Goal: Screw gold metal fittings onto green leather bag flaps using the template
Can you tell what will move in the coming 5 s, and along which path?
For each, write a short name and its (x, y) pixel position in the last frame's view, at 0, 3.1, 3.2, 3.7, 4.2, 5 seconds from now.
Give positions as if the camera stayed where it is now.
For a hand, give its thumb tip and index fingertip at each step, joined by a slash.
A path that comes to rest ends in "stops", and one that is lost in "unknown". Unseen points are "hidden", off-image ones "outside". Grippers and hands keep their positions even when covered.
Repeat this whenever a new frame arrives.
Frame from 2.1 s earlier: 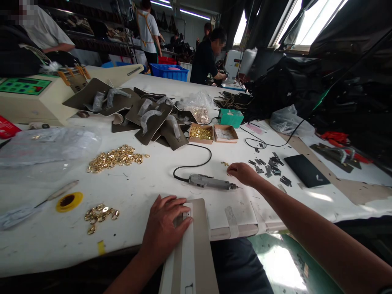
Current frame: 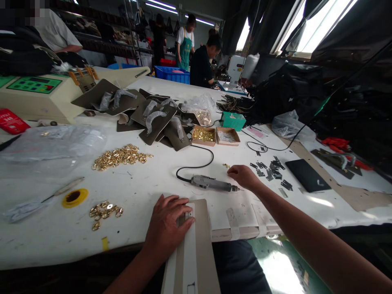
green leather bag flap with beige backing and wrapped handle: (192, 253) (194, 219) (195, 236) (195, 269) stops
right hand: (231, 176)/(229, 176) (230, 172)/(229, 175) (230, 171)/(230, 174) (194, 215)/(195, 219) stops

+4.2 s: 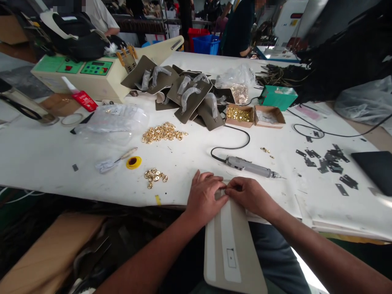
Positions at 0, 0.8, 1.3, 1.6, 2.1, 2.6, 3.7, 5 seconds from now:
green leather bag flap with beige backing and wrapped handle: (230, 235) (231, 234) (231, 234) (231, 233) (230, 206) (215, 192) (227, 221) (232, 235)
gray corded electric screwdriver: (250, 167) (250, 167) (250, 167) (250, 167) (250, 167) (250, 167) (250, 167) (260, 160)
left hand: (227, 195)/(226, 189) (228, 196)/(226, 188) (227, 199)/(227, 188) (226, 199)/(227, 190) (222, 199)/(224, 188) (217, 194)/(220, 186) (224, 200)/(227, 191) (228, 198)/(227, 189)
right hand: (229, 190)/(229, 194) (228, 190)/(231, 194) (227, 190)/(230, 193) (228, 188)/(232, 195) (227, 190)/(225, 190) (228, 190)/(224, 189) (239, 178)/(237, 176) (232, 167)/(237, 176)

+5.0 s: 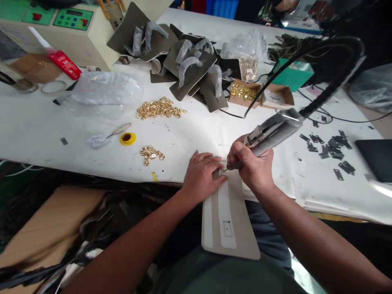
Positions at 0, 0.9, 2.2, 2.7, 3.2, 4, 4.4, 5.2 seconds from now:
green leather bag flap with beige backing and wrapped handle: (227, 211) (226, 212) (220, 168) (227, 189) (238, 221) (199, 216) (160, 220) (147, 223)
gray corded electric screwdriver: (267, 137) (257, 144) (221, 146) (231, 151) stops
left hand: (225, 178)/(225, 169) (226, 177)/(226, 168) (223, 175)/(215, 161) unknown
right hand: (234, 144)/(238, 155) (225, 155)/(232, 161) (224, 149)/(221, 143) unknown

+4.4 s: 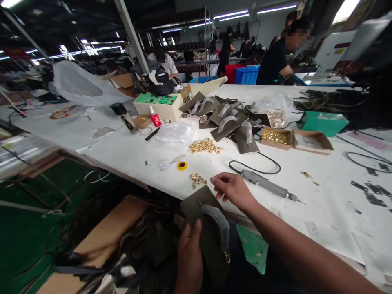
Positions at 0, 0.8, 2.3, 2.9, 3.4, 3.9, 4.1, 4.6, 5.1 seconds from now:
green leather bag flap with beige backing and wrapped handle: (208, 233) (200, 231) (242, 223) hidden hidden (281, 251) (282, 263) (273, 228) (272, 220)
left hand: (198, 219)/(199, 214) (191, 224)/(193, 216) (246, 239)/(239, 223) unknown
right hand: (210, 179)/(211, 186) (209, 188)/(210, 188) (256, 226)/(253, 230) unknown

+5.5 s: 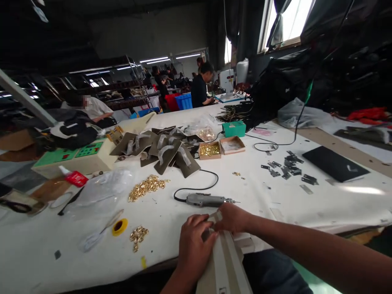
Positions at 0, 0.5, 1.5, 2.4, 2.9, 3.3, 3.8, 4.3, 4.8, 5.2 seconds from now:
green leather bag flap with beige backing and wrapped handle: (223, 265) (222, 260) (228, 274) (231, 280) (230, 280) (231, 280) (230, 278) stops
gray corded electric screwdriver: (208, 200) (208, 200) (208, 200) (208, 200) (208, 200) (208, 200) (208, 200) (208, 200) (205, 188) (219, 191)
right hand: (218, 229)/(221, 229) (250, 187)/(249, 185) (249, 183)/(250, 183) (215, 227)/(215, 232) (215, 227)/(216, 230) (215, 227)/(217, 229) (215, 226)/(216, 229) (214, 216)/(214, 218) (209, 197)/(207, 196) (202, 204)/(211, 207)

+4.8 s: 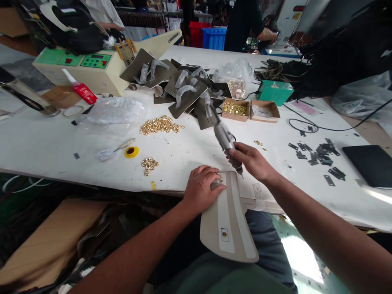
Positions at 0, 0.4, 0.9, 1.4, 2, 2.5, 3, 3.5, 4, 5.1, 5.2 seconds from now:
green leather bag flap with beige backing and wrapped handle: (225, 218) (225, 218) (226, 220) (226, 221) (226, 222) (225, 206) (220, 186) (219, 194) (216, 208) (232, 209) (232, 210)
gray corded electric screwdriver: (227, 143) (253, 148) (247, 151) (243, 154) (239, 155) (227, 148) (222, 155) (230, 158) stops
left hand: (223, 187)/(221, 179) (223, 187)/(222, 180) (222, 187)/(221, 179) (223, 185)/(222, 177) (222, 185)/(221, 177) (216, 184)/(220, 175) (211, 185)/(211, 183) unknown
right hand: (230, 153)/(226, 151) (227, 155)/(232, 162) (222, 160)/(229, 170) (218, 166)/(223, 169) (217, 168)/(222, 171) (210, 159)/(218, 158) (231, 161)/(225, 153) unknown

